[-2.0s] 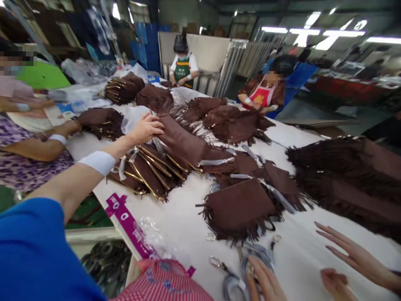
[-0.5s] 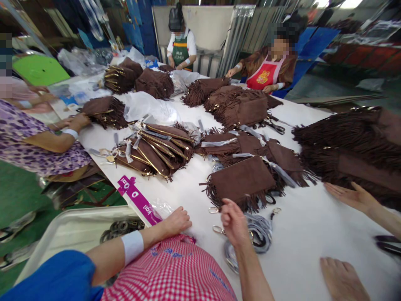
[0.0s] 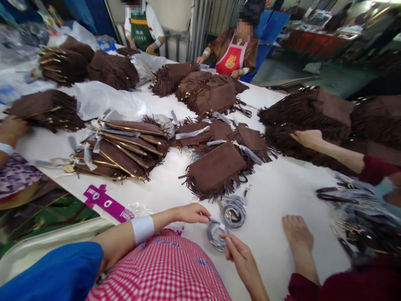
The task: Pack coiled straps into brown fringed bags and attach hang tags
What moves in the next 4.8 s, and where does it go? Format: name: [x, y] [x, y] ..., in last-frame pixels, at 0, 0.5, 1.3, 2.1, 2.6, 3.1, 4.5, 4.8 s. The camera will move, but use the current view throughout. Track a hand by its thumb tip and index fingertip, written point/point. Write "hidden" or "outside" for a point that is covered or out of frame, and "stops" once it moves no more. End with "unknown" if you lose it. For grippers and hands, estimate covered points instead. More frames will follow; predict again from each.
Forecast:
brown fringed bag: [216, 169] [216, 169] [216, 169] [216, 169] [216, 169] [216, 169] [197, 219] [219, 199]
coiled grey wrapped strap: hidden hidden hidden [213, 205] [213, 206] [207, 198] [211, 222] [211, 222]
left hand: [209, 222]/[213, 223] [207, 209]/[206, 214] [195, 200]/[196, 202] [203, 211]/[202, 214] [208, 222]/[204, 223] [228, 227]/[232, 234] [211, 227]/[217, 226] [168, 177]/[164, 180]
right hand: [227, 238]/[219, 239] [226, 236]/[224, 246] [223, 229]/[221, 230] [216, 215]/[211, 215] [208, 222]/[204, 212] [255, 205]/[248, 199] [225, 234]/[210, 224] [262, 225]/[255, 214]

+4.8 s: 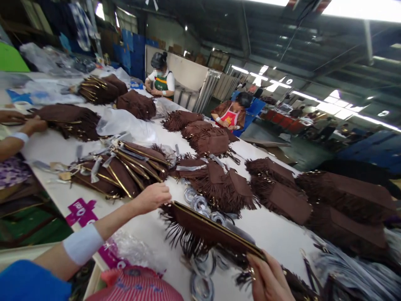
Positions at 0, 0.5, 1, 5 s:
brown fringed bag: [212, 234] [192, 242] [194, 239] [188, 230]
left hand: [172, 202]/[167, 205] [172, 255]/[181, 236] [184, 228]/[179, 234] [204, 244]/[201, 247]
right hand: [248, 264]/[242, 253] [212, 276]/[210, 272] [215, 273]/[211, 268] [205, 248]/[203, 254]

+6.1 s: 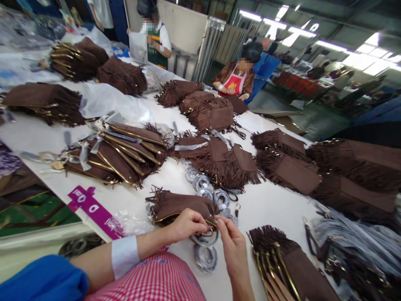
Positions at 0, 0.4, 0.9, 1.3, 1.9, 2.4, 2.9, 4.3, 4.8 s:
brown fringed bag: [183, 207] [183, 204] [183, 204] [183, 204] [183, 204] [182, 204] [188, 209] [194, 212] [193, 214]
coiled grey wrapped strap: [206, 236] [203, 235] [202, 236] [201, 236] [204, 237] [208, 234] [197, 240] hidden hidden
left hand: [207, 231]/[207, 233] [203, 226]/[206, 225] [201, 224]/[201, 225] [199, 227]/[201, 229] [198, 225]/[199, 226] [205, 230]/[204, 232] [177, 211]/[177, 213] [179, 228]/[185, 217] [160, 237]/[165, 231]
right hand: [219, 220]/[215, 217] [215, 223]/[212, 221] [206, 226]/[205, 225] [205, 227]/[202, 227] [201, 235]/[205, 220] [190, 235]/[193, 230] [215, 230]/[212, 238] [195, 217]/[191, 212] [208, 205]/[203, 201]

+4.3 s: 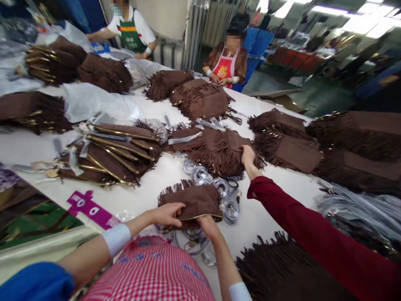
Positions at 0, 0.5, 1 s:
left hand: [179, 220]/[185, 210] [161, 232]/[165, 225] [175, 217]/[175, 216]
right hand: [194, 208]/[190, 204] [206, 196]/[201, 192] [186, 216]/[187, 208]

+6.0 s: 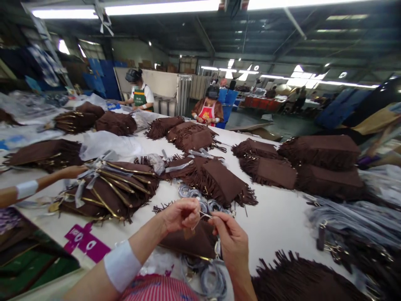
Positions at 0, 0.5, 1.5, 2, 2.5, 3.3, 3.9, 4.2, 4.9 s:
brown fringed bag: [191, 240] [191, 240] hidden hidden [174, 217] [173, 226] [172, 231] [172, 233] [170, 238]
brown hang tag with string: [190, 230] [231, 270] hidden hidden [215, 273] [209, 239] hidden hidden hidden
left hand: [199, 208]/[195, 213] [226, 231]/[220, 237] unknown
right hand: [216, 218]/[212, 216] [225, 233]/[228, 215] [386, 295]/[389, 300] unknown

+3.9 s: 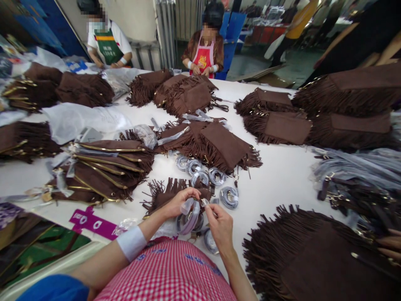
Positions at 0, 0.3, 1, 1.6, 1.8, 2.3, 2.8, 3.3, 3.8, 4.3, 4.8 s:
brown hang tag with string: hidden hidden hidden hidden hidden hidden hidden hidden hidden [216, 241] [213, 217]
left hand: [199, 207]/[197, 201] [199, 205]/[198, 202] [199, 206]/[200, 202] [201, 209]/[200, 204] [196, 213]/[201, 206] [201, 207]/[202, 203] [202, 200]/[197, 194] [204, 213]/[206, 210] [205, 214]/[205, 218] [202, 212]/[203, 212] [199, 209]/[200, 208]
right hand: [207, 206]/[204, 210] [203, 207]/[198, 210] [204, 207]/[201, 214] [204, 205]/[203, 215] [204, 206]/[203, 215] [202, 210]/[200, 218] [207, 209]/[204, 206] [208, 208]/[205, 209] [209, 210]/[206, 210] [208, 223]/[208, 219] [213, 220]/[212, 219]

